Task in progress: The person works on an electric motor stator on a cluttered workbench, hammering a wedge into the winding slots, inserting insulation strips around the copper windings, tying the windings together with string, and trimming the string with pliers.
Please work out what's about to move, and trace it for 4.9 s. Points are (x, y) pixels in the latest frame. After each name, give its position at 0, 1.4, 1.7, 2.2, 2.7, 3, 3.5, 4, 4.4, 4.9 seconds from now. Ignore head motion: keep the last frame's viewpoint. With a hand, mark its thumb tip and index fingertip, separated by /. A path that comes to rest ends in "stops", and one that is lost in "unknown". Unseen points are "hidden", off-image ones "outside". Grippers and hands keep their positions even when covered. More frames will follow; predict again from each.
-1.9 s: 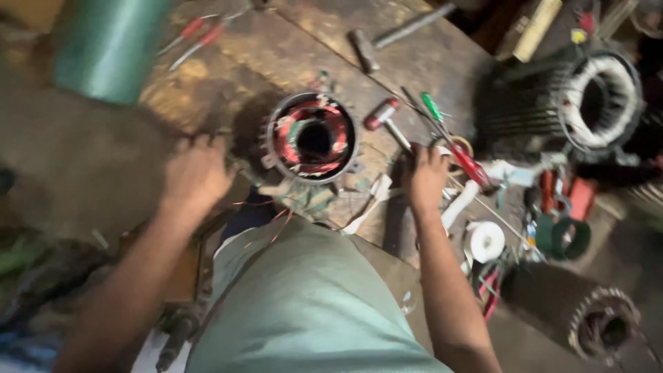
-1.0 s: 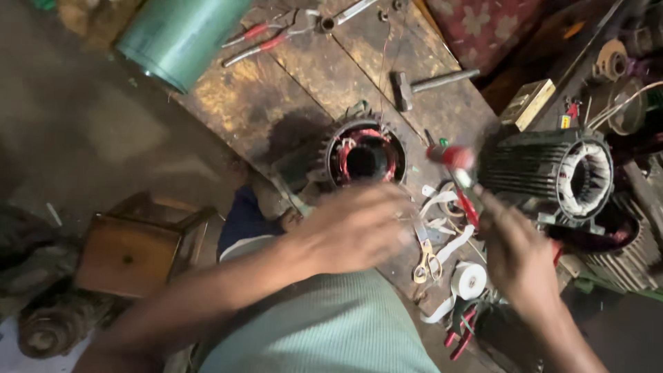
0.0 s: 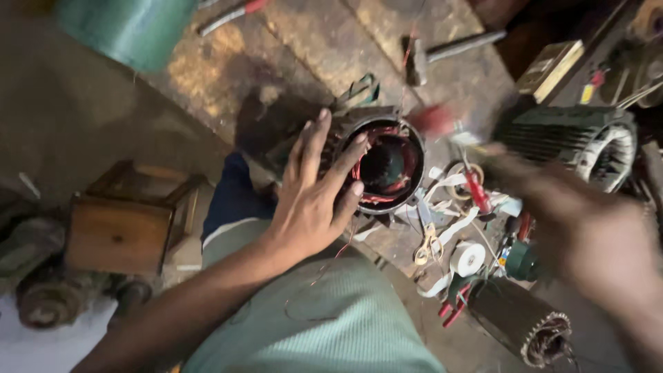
red-headed mallet with metal handle: (466, 137) (434, 192) (436, 195) (445, 207) (449, 181) (404, 183) (438, 220) (379, 178) (426, 207) (474, 213)
left hand: (356, 186)/(362, 141) (362, 189)/(361, 139) (366, 191)/(364, 139) (351, 171)/(364, 128) (354, 180)/(382, 137) (360, 177)/(389, 134) (362, 175)/(384, 122) (361, 177)/(368, 129) (364, 179)/(382, 132) (483, 134)/(519, 48)
right hand: (512, 204)/(484, 165) (497, 222)/(457, 187) (500, 233)/(459, 207) (450, 276)/(458, 242) (443, 245)/(461, 208) (408, 267)/(421, 223) (401, 282)/(427, 253) (353, 256)/(377, 223) (398, 267)/(422, 241) (452, 250)/(471, 233)

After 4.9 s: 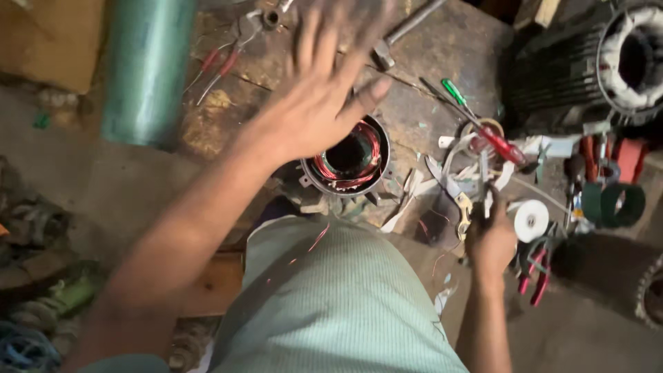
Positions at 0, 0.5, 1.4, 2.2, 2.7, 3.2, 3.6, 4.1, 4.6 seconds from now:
red-headed mallet with metal handle: (484, 166) (455, 155) (459, 164) stops
left hand: (388, 87)/(381, 3) (449, 51)/outside (259, 125)/(276, 109) (334, 85)/(365, 98) (321, 202)/(290, 150) (304, 206)/(298, 190) (293, 205)/(289, 201) (333, 185)/(329, 169) (347, 261)/(337, 245)
right hand: (481, 213)/(494, 188) (467, 189)/(472, 168) (410, 224)/(416, 217) (382, 232)/(400, 199) (386, 84)/(361, 69) (389, 209)/(395, 197) (362, 242)/(360, 230) (360, 242)/(345, 224) (354, 221)/(357, 189)

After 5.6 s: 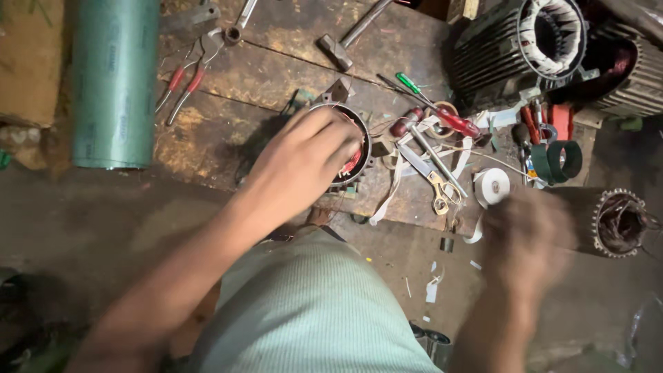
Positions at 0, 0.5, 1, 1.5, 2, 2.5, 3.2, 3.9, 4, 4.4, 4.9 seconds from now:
long cream insulation sleeve: (492, 159) (492, 159) (492, 159) (492, 159) (492, 159) (492, 159) (492, 159) (523, 151) (529, 149) (557, 142) (404, 173)
left hand: (351, 151)/(350, 139) (380, 132)/(374, 115) (419, 124)/(412, 121) (327, 186)/(312, 181) (341, 202)/(329, 203) (338, 202)/(351, 186) (374, 182)/(367, 174) (327, 207)/(323, 200) (327, 209)/(326, 203) (339, 208)/(329, 202) (343, 207)/(344, 196)
right hand: (516, 201)/(512, 191) (375, 144)/(385, 129) (392, 103)/(400, 99) (390, 83)/(380, 103) (402, 140)/(402, 150) (400, 166)/(393, 154) (365, 187)/(367, 181) (481, 151)/(485, 144) (488, 153)/(492, 136) (578, 159)/(584, 157) (405, 178)/(410, 169)

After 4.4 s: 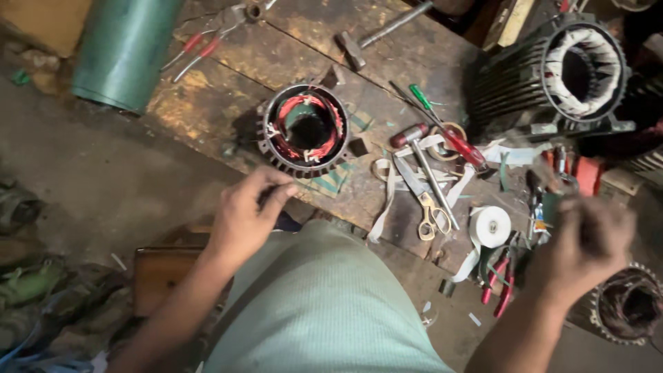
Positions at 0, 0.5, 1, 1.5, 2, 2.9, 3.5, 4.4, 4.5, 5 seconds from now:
gold-handled scissors: (425, 201) (425, 201) (425, 201) (425, 201) (425, 232) (392, 206) stops
long cream insulation sleeve: (554, 181) (379, 177) (452, 159) (537, 139) (492, 176) (496, 188) stops
short cream insulation sleeve piece: hidden hidden hidden hidden hidden (391, 166) (382, 166) (520, 247) (518, 246) (411, 201)
left hand: (291, 188)/(283, 181) (296, 189)/(299, 178) (312, 208)/(331, 196) (419, 165)/(418, 156) (424, 177)/(417, 170) (360, 180)/(379, 158) (346, 142)/(349, 134) (429, 221)/(431, 206) (424, 221)/(427, 206) (357, 181)/(379, 141)
right hand: (563, 199)/(570, 198) (368, 176)/(374, 168) (339, 218)/(345, 219) (427, 230)/(440, 220) (413, 256)/(409, 261) (408, 192)/(401, 179) (389, 176)/(395, 167) (497, 241)/(510, 233) (492, 241)/(508, 233) (378, 179)/(387, 172)

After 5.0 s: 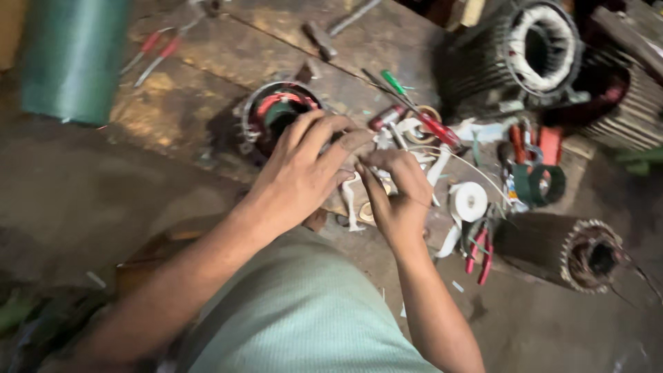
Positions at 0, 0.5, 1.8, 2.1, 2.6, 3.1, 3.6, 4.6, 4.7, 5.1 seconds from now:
gold-handled scissors: (371, 197) (371, 197) (371, 197) (371, 197) (371, 197) (371, 197) (371, 197) (386, 208) (377, 209) (381, 185)
cream insulation sleeve piece: hidden hidden hidden hidden outside (271, 205) (300, 201) (397, 158) (397, 165) hidden
left hand: (345, 176)/(365, 136) (101, 153)/(80, 129) outside outside outside (226, 178)/(232, 153) (268, 204)/(275, 192) (383, 169)/(380, 164) (382, 175)/(378, 169) (380, 195)/(377, 186)
right hand: (364, 171)/(373, 164) (361, 170)/(371, 155) outside outside outside (277, 215)/(279, 199) (313, 214)/(327, 205) (381, 235)/(375, 240) (377, 236)/(370, 240) (383, 212)/(378, 207)

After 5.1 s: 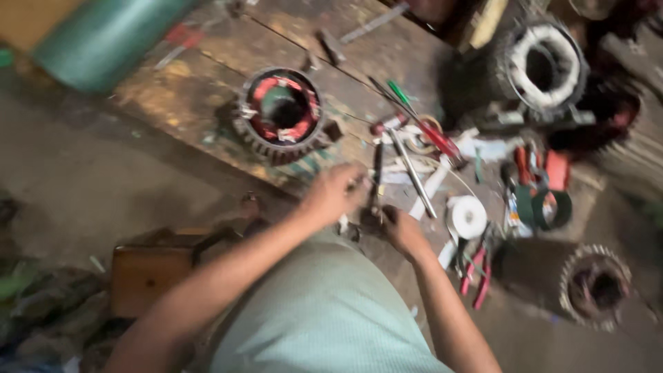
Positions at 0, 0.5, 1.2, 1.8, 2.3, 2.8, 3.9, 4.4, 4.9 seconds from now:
gold-handled scissors: (376, 189) (372, 174) (372, 174) (372, 174) (372, 174) (372, 174) (372, 174) (373, 181) (373, 197)
cream insulation sleeve piece: hidden hidden hidden (303, 169) (320, 159) (290, 160) (252, 132) hidden hidden
left hand: (367, 188)/(366, 178) (271, 144)/(282, 122) (167, 108)/(166, 78) (239, 157)/(243, 147) (240, 153)/(248, 146) (251, 157)/(262, 133) (254, 123)/(254, 115) (96, 36)/(88, 14) outside
right hand: (374, 212)/(371, 209) (368, 201)/(358, 203) (294, 185)/(296, 171) (279, 163)/(298, 158) (289, 154)/(312, 154) (262, 141)/(270, 139) (227, 192)/(245, 183) (357, 197)/(372, 197) (367, 205)/(360, 212)

